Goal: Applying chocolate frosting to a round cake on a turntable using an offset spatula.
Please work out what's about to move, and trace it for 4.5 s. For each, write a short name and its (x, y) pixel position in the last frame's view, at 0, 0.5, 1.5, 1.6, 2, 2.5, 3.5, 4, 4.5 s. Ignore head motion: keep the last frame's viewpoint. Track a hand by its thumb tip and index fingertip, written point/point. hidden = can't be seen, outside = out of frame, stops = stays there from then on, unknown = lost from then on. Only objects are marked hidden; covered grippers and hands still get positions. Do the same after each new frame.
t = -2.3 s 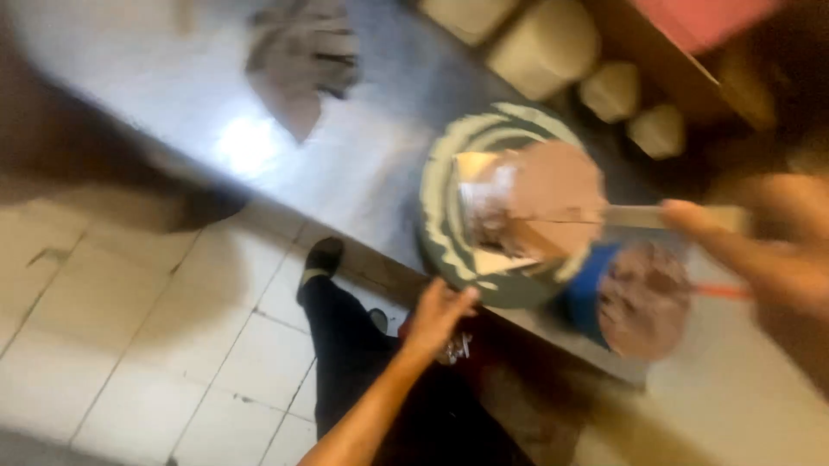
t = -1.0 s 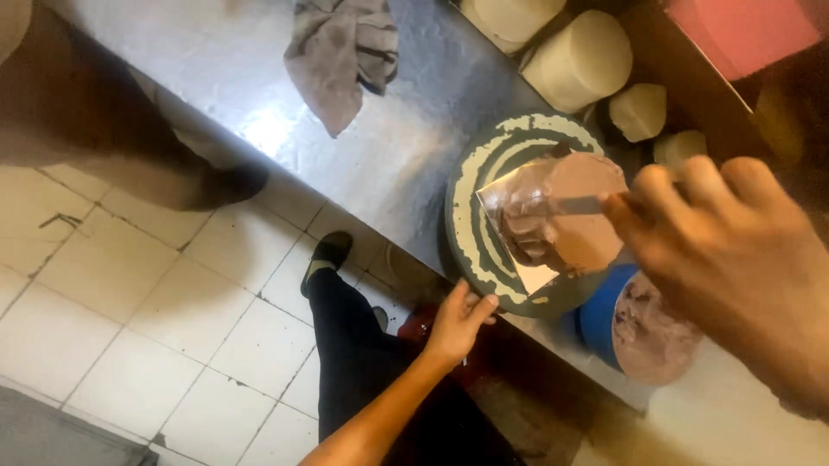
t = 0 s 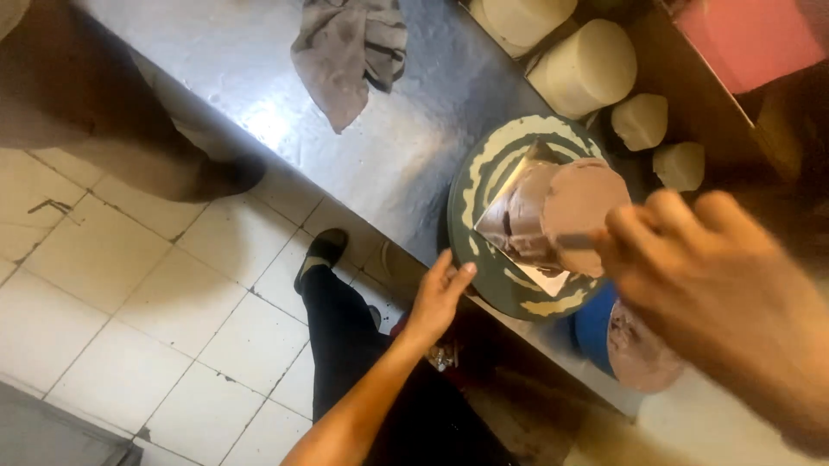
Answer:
metal offset spatula: (570, 241) (579, 188) (566, 254) (572, 219) (562, 239) (571, 244) hidden hidden (604, 365)
green and cream cake turntable: (535, 217) (535, 221) (533, 226) (533, 223) (532, 218) (535, 212) (527, 216) (535, 212) (598, 227)
round chocolate-frosted cake on gold board: (567, 216) (568, 223) (565, 224) (563, 221) (565, 217) (569, 211) (563, 211) (569, 208) (621, 222)
left hand: (473, 268)/(477, 250) (479, 286)/(480, 269) (483, 297)/(492, 290) (486, 299)/(491, 292) (462, 259)/(468, 242) (458, 242)/(456, 222) (469, 273)/(460, 253) (444, 252)/(440, 231) (439, 246)/(439, 224)
right hand: (649, 264)/(631, 217) (657, 221)/(626, 180) (661, 252)/(631, 201) (661, 254)/(631, 200) (644, 273)/(622, 229) (657, 296)/(636, 233) unknown

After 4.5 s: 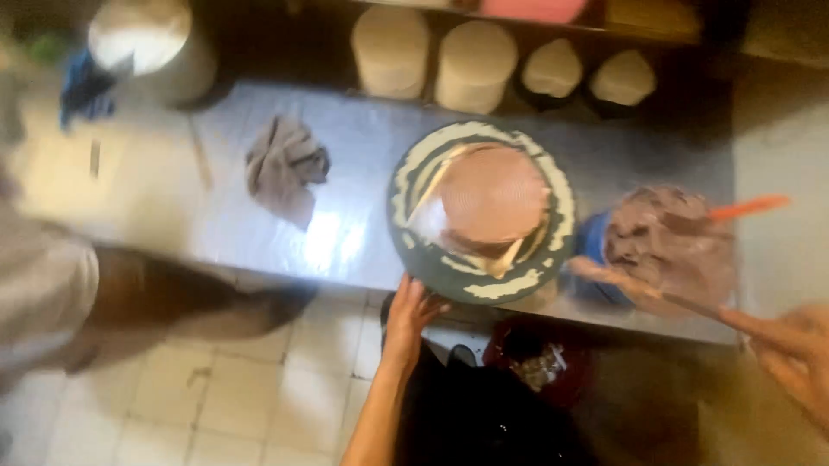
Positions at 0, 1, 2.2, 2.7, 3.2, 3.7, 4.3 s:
metal offset spatula: (680, 303) (626, 375) (607, 401) (621, 379) (654, 367) (568, 272) (557, 276)
green and cream cake turntable: (482, 211) (555, 235) (555, 235) (555, 235) (528, 227) (498, 232) (504, 236)
round chocolate-frosted cake on gold board: (492, 198) (554, 220) (554, 220) (554, 220) (527, 211) (500, 216) (507, 219)
left hand: (418, 286)/(421, 265) (369, 257)/(391, 249) (369, 274)/(387, 265) (351, 277)/(374, 267) (351, 258)/(365, 248) (443, 309)/(444, 304) (468, 319)/(481, 329)
right hand: (751, 352)/(733, 323) (654, 426)/(644, 414) (635, 465)/(635, 443) (649, 439)/(642, 425) (653, 418)/(659, 378) (604, 351)/(604, 314) (589, 347)/(583, 310)

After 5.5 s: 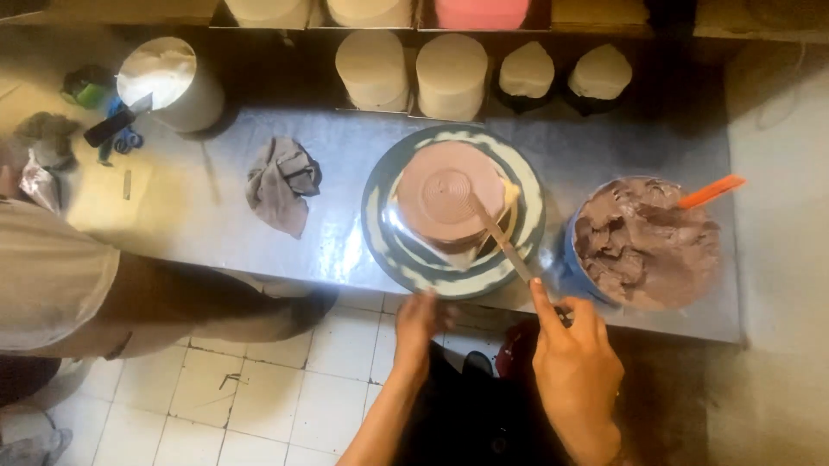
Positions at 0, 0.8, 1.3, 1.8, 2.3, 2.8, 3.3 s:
metal offset spatula: (506, 246) (500, 246) (497, 249) (489, 247) (492, 249) (487, 249) (644, 306)
left hand: (417, 288)/(429, 291) (432, 288)/(440, 302) (454, 311)/(462, 312) (436, 294)/(441, 310) (408, 287)/(426, 290) (480, 331)/(488, 323) (415, 297)/(416, 274)
right hand: (549, 324)/(533, 280) (538, 325)/(525, 283) (535, 324)/(522, 284) (527, 325)/(515, 282) (524, 325)/(515, 282) (519, 324)/(509, 282) (614, 351)/(628, 316)

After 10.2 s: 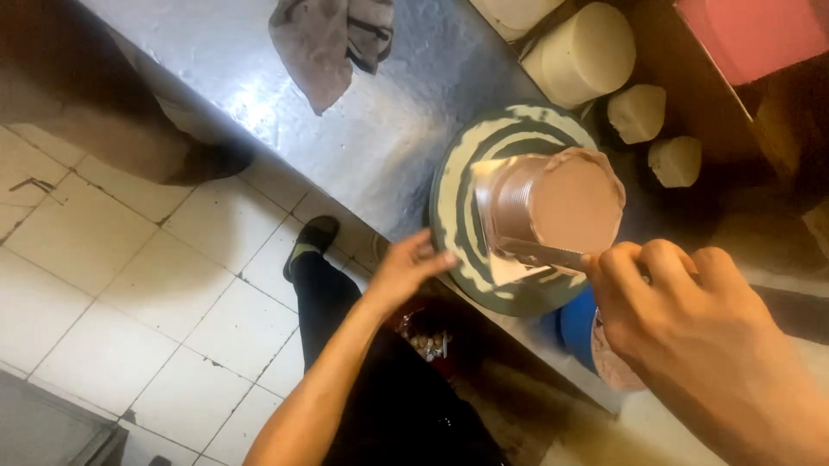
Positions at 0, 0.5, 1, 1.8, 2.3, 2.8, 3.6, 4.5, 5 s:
metal offset spatula: hidden hidden (555, 266) (591, 377) (571, 450) (577, 396) (520, 346) (528, 304) (532, 307)
green and cream cake turntable: (518, 211) (524, 214) (521, 215) (493, 206) (465, 187) (465, 187) (479, 192) (476, 192) (486, 195)
round chocolate-frosted cake on gold board: (560, 206) (565, 210) (560, 210) (506, 194) (473, 167) (473, 167) (490, 182) (489, 181) (501, 184)
left hand: (457, 265)/(460, 242) (454, 255)/(458, 228) (425, 249)/(432, 232) (377, 220)/(397, 217) (377, 219)/(384, 220) (375, 235)/(390, 239) (370, 213)/(379, 199) (370, 238)/(375, 228) (374, 205)/(375, 179)

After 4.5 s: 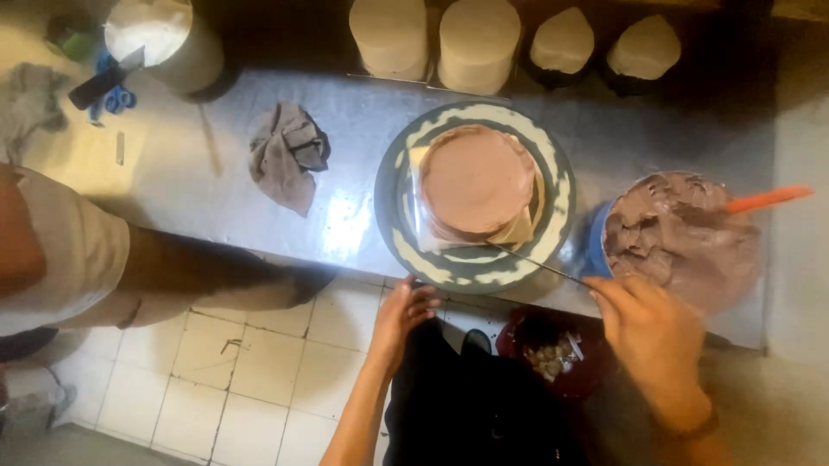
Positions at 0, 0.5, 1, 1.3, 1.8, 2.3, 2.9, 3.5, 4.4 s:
metal offset spatula: (547, 268) (553, 268) (551, 268) (553, 272) (553, 271) (555, 271) (638, 282) (704, 367) (603, 285)
green and cream cake turntable: (474, 197) (474, 196) (475, 196) (475, 198) (475, 198) (472, 201) (457, 196) (447, 192) (488, 187)
round chocolate-frosted cake on gold board: (477, 183) (477, 181) (479, 182) (477, 185) (475, 184) (469, 187) (449, 180) (435, 174) (488, 173)
left hand: (401, 286)/(413, 275) (376, 263)/(380, 242) (387, 268)/(384, 245) (381, 267)/(378, 245) (402, 278)/(396, 258) (383, 275)/(372, 249) (397, 284)/(388, 261) (400, 278)/(408, 265) (406, 232)/(413, 221)
right hand: (593, 299)/(590, 282) (601, 295)/(599, 281) (596, 296)/(594, 282) (597, 299)/(595, 285) (597, 299)/(595, 285) (599, 295)/(595, 283) (669, 333)/(680, 325) (728, 428)/(734, 425) (624, 345)/(636, 327)

